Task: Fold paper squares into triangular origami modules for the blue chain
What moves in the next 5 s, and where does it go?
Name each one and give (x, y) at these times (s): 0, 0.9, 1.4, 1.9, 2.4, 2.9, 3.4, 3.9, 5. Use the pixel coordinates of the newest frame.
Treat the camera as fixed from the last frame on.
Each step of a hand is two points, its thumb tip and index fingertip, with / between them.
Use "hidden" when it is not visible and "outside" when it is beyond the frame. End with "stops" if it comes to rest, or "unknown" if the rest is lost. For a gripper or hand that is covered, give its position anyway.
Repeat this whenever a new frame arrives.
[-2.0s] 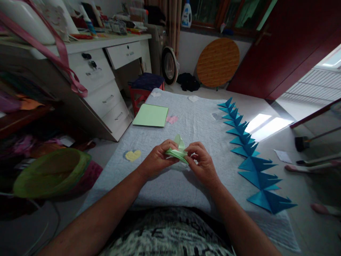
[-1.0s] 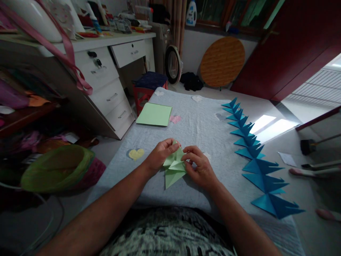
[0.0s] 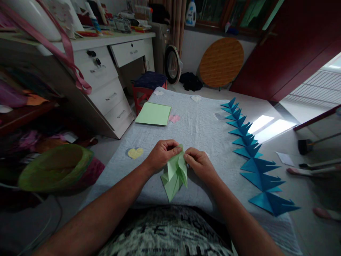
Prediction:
folded light green origami paper: (175, 173) (174, 167) (172, 166) (171, 164) (182, 145) (178, 148) (177, 148) (176, 149) (177, 156)
left hand: (185, 151)/(181, 154) (181, 150)/(179, 150) (179, 147)/(177, 139) (177, 143)/(176, 136) (178, 164)/(180, 135) (182, 160)/(181, 151) (180, 153)/(179, 150) (177, 150)/(180, 143) (178, 162)/(179, 153)
right hand: (184, 156)/(185, 163) (182, 162)/(182, 159) (184, 163)/(181, 153) (185, 161)/(179, 157) (190, 148)/(190, 147) (184, 156)/(182, 154) (188, 155)/(183, 149) (186, 153)/(181, 153) (186, 156)/(181, 157)

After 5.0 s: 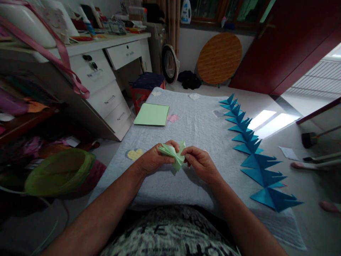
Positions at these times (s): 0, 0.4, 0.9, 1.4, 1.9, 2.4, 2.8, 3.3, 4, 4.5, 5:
left hand: (176, 161)/(178, 152) (177, 162)/(176, 158) (175, 157)/(180, 149) (175, 157)/(180, 146) (175, 157)/(179, 151) (175, 158)/(179, 155) (181, 160)/(179, 156) (183, 161)/(181, 151) (183, 160)/(181, 141) (184, 160)/(174, 131) (185, 161)/(180, 135)
right hand: (185, 155)/(180, 156) (186, 155)/(180, 157) (189, 152)/(185, 153) (184, 157)/(180, 152) (183, 157)/(182, 157) (182, 159)/(182, 162) (188, 148)/(190, 152) (182, 154)/(184, 157) (183, 155)/(183, 158) (185, 150)/(186, 154) (186, 150)/(187, 157)

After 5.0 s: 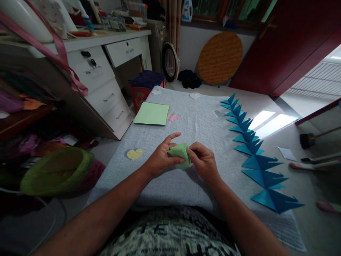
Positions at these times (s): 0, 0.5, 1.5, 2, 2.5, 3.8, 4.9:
left hand: (186, 162)/(181, 135) (181, 154)/(180, 140) (178, 155)/(181, 154) (180, 155)/(180, 156) (182, 157)/(185, 157) (180, 156)/(182, 155) (180, 157)/(181, 153)

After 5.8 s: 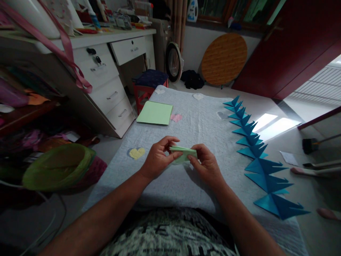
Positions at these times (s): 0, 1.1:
left hand: (182, 153)/(179, 143) (184, 157)/(189, 148)

